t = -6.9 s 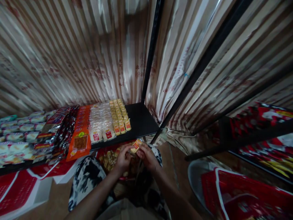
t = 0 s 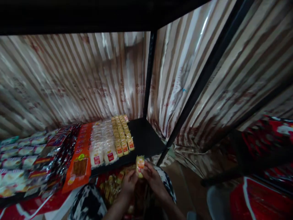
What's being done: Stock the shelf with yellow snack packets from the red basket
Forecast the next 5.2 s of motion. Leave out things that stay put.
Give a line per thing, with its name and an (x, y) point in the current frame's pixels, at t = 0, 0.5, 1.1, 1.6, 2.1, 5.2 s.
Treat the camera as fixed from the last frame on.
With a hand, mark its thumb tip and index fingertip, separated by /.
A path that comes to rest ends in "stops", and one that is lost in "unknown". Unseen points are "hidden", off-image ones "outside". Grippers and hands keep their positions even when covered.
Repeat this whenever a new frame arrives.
yellow snack packet: (140, 166) (146, 146) (133, 119) (129, 116) (127, 116) (126, 118)
left hand: (138, 170)/(140, 170) (140, 155)/(141, 148) (134, 129)/(136, 124) (130, 124)/(131, 120) (129, 122)/(129, 119) (122, 172)/(124, 173)
right hand: (141, 166)/(140, 160) (146, 148)/(146, 145) (134, 122)/(134, 121) (129, 119)/(129, 118) (129, 120)/(127, 118) (120, 174)/(119, 172)

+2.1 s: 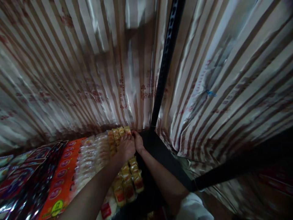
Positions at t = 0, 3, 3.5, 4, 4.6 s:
left hand: (133, 144)/(132, 136) outside unknown
right hand: (132, 136)/(129, 133) outside outside outside outside

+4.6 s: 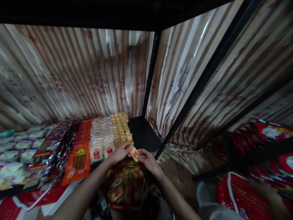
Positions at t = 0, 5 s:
yellow snack packet: (134, 153) (126, 119)
left hand: (133, 147)/(134, 146) (130, 172)/(133, 168)
right hand: (135, 155)/(135, 154) (132, 169)/(129, 165)

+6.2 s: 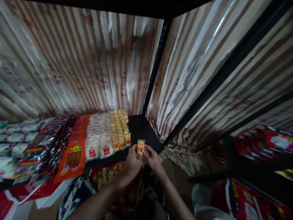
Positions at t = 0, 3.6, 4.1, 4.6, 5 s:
yellow snack packet: (141, 148) (127, 120) stops
yellow snack packet: hidden hidden hidden (127, 169) (131, 164)
right hand: (142, 150)/(141, 146) (129, 164)/(126, 164) unknown

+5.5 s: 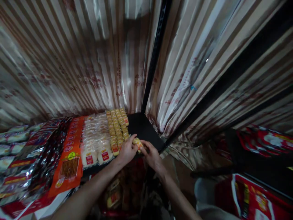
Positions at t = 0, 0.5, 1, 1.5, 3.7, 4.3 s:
yellow snack packet: (138, 144) (130, 123) (129, 123) stops
left hand: (135, 144)/(137, 135) (128, 130)/(132, 125) (130, 127)/(132, 125) (130, 125)/(131, 126) (128, 172)/(129, 170) (133, 173)/(135, 171)
right hand: (140, 147)/(138, 142) (132, 126)/(132, 124) (130, 126)/(128, 120) (129, 125)/(127, 121) (131, 170)/(130, 167) (140, 172)/(142, 164)

